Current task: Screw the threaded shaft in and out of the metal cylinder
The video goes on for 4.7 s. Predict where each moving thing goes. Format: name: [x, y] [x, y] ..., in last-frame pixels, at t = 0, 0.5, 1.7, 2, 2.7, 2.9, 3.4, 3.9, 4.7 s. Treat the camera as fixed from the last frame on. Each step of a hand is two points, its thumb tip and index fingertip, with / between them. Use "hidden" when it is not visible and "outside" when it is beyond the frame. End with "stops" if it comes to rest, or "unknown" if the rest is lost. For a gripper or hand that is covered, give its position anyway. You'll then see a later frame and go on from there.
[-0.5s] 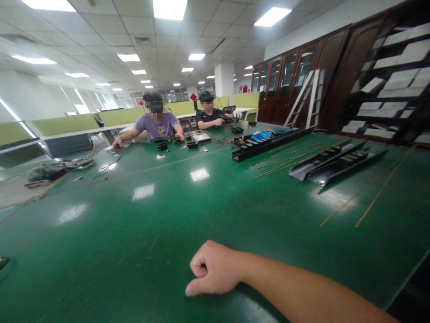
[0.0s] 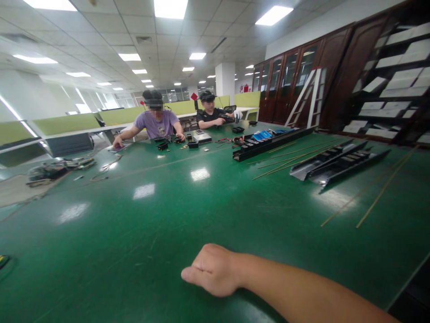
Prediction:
right hand: [184, 277]/[210, 283] [188, 272]/[201, 271] [194, 268]/[185, 252] [192, 265]/[184, 258] [190, 264]/[185, 265] [192, 265]/[181, 248] [190, 262]/[186, 262] stops

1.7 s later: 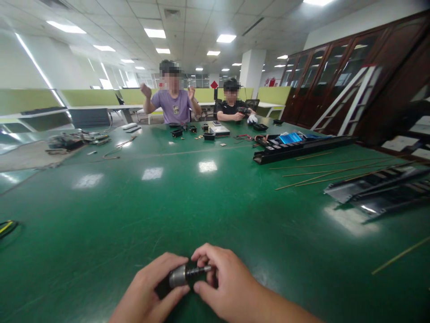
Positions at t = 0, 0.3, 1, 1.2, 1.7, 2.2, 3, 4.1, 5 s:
left hand: [187, 286]/[193, 268] [184, 283]/[186, 263] [187, 286]/[187, 272] [186, 287]/[186, 272] [188, 288]/[188, 273] [186, 288]/[188, 273] [186, 288]/[187, 273] [186, 289]/[186, 271] [185, 289]/[184, 270]
right hand: [202, 291]/[193, 268] [199, 286]/[191, 275] [197, 286]/[190, 285] [200, 288]/[189, 261] [198, 283]/[192, 282] [197, 285]/[193, 284] stops

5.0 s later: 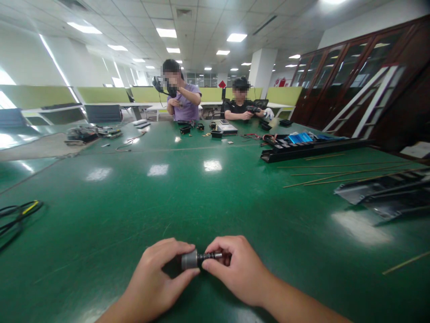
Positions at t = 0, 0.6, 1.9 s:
metal cylinder with black threaded shaft: [198, 259] [195, 256] [192, 251]
left hand: [194, 268]/[193, 251] [192, 263]/[191, 247] [189, 257]/[188, 242]
right hand: [206, 265]/[204, 264] [206, 261]/[206, 262] [211, 256]/[212, 256]

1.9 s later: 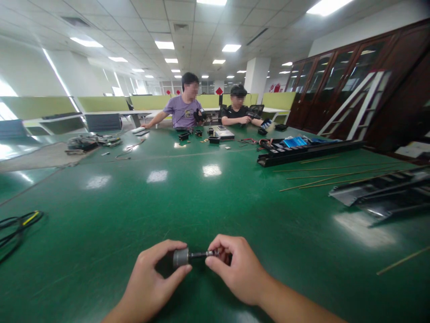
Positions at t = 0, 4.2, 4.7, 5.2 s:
right hand: [209, 261]/[210, 262] outside/[192, 303] outside/[191, 303] [201, 308]/[191, 272]

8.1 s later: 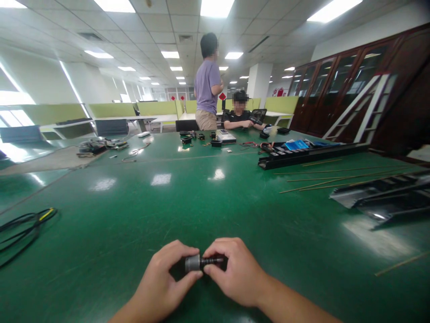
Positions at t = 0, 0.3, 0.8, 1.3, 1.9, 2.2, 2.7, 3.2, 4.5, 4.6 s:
metal cylinder with black threaded shaft: [201, 262] [200, 262] [199, 263] [199, 262] [199, 260] [198, 260] [197, 259] [195, 256] stops
left hand: [197, 270]/[198, 256] [196, 271]/[196, 255] [197, 270]/[197, 254] [196, 271]/[196, 255] [195, 269]/[195, 253] [195, 269]/[195, 253] [194, 267]/[195, 252] [192, 266]/[193, 250] [191, 263]/[191, 248] [190, 263]/[191, 248]
right hand: [208, 269]/[203, 264] [208, 268]/[204, 265] [208, 269]/[204, 265] [209, 269]/[205, 265] [207, 268]/[206, 265] [206, 266]/[206, 264] [206, 264]/[207, 264] [208, 262]/[208, 262] stops

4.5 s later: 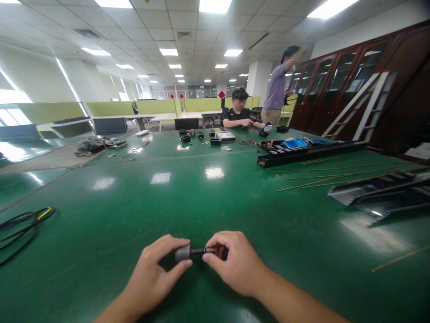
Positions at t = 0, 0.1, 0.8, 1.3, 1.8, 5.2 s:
right hand: [207, 257]/[206, 257] [206, 257]/[206, 257] [207, 257]/[207, 258] [207, 256]/[208, 256] [207, 256]/[208, 257] outside/[191, 294]

